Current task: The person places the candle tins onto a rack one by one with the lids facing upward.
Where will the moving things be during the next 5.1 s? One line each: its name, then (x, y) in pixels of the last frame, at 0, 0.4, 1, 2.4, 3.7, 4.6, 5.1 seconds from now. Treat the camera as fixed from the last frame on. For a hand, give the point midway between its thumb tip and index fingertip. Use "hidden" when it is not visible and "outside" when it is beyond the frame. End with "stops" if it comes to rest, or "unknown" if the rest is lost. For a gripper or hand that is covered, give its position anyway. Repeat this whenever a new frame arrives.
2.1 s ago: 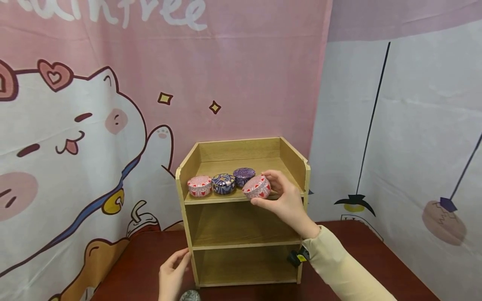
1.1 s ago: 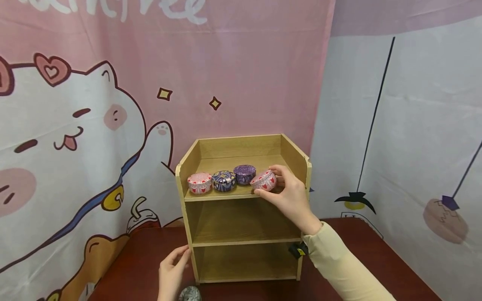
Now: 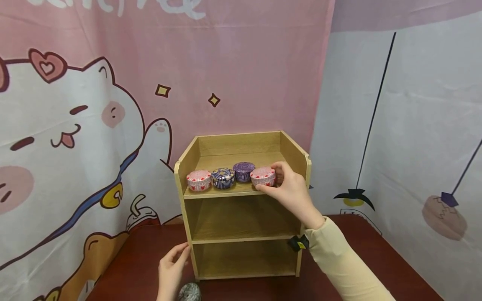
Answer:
right hand: (269, 178) (270, 178) (270, 178) (272, 173) (259, 222) (214, 279) (208, 285)

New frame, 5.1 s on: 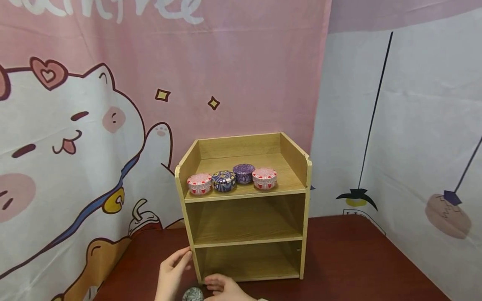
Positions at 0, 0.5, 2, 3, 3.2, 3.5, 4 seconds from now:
gray and white patterned candle tin: (193, 295) (193, 295) (203, 297) (236, 294) (242, 293) (247, 294) (247, 291)
right hand: (210, 289) (206, 293) (208, 297) (239, 293) (247, 291) (251, 293) (252, 292)

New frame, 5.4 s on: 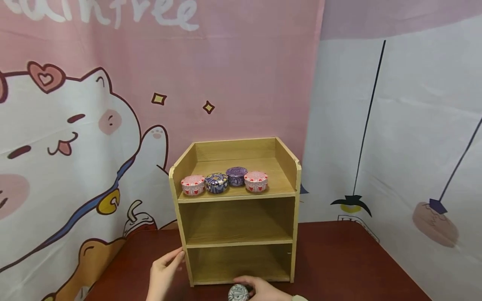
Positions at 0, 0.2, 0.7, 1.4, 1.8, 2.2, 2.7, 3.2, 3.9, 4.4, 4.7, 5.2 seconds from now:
gray and white patterned candle tin: (238, 293) (238, 293) (240, 293) (247, 287) (252, 277) (252, 274) (254, 268) (254, 262) (256, 245) (258, 231) (260, 231) (262, 231)
right hand: (242, 293) (243, 293) (243, 292) (251, 286) (257, 277) (257, 273) (258, 268) (258, 261) (260, 243) (262, 230) stops

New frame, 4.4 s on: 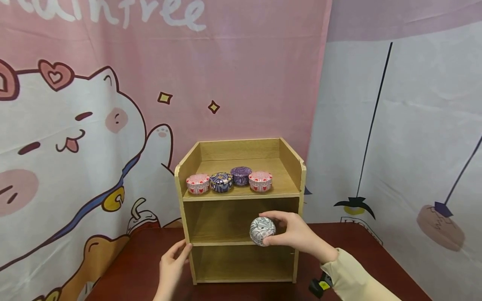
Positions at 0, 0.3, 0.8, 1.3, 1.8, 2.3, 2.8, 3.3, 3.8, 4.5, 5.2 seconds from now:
gray and white patterned candle tin: (262, 231) (264, 231) (266, 230) (266, 229) (267, 231) (267, 230) (268, 228) (268, 225) (271, 223) (272, 220) (281, 210)
right hand: (266, 229) (268, 229) (269, 227) (271, 226) (271, 227) (271, 228) (272, 226) (273, 221) (273, 221) (277, 219) (288, 210)

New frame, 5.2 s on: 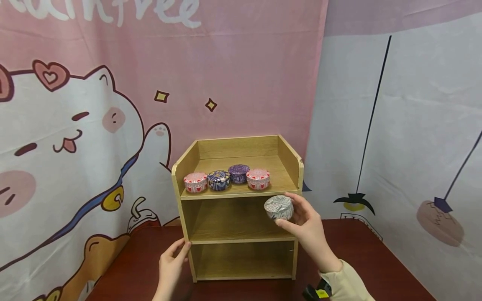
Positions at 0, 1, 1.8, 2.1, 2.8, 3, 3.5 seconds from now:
gray and white patterned candle tin: (279, 208) (286, 191) (281, 186) (282, 184) (283, 180) stops
right hand: (286, 208) (293, 192) (288, 188) (289, 186) (293, 181) stops

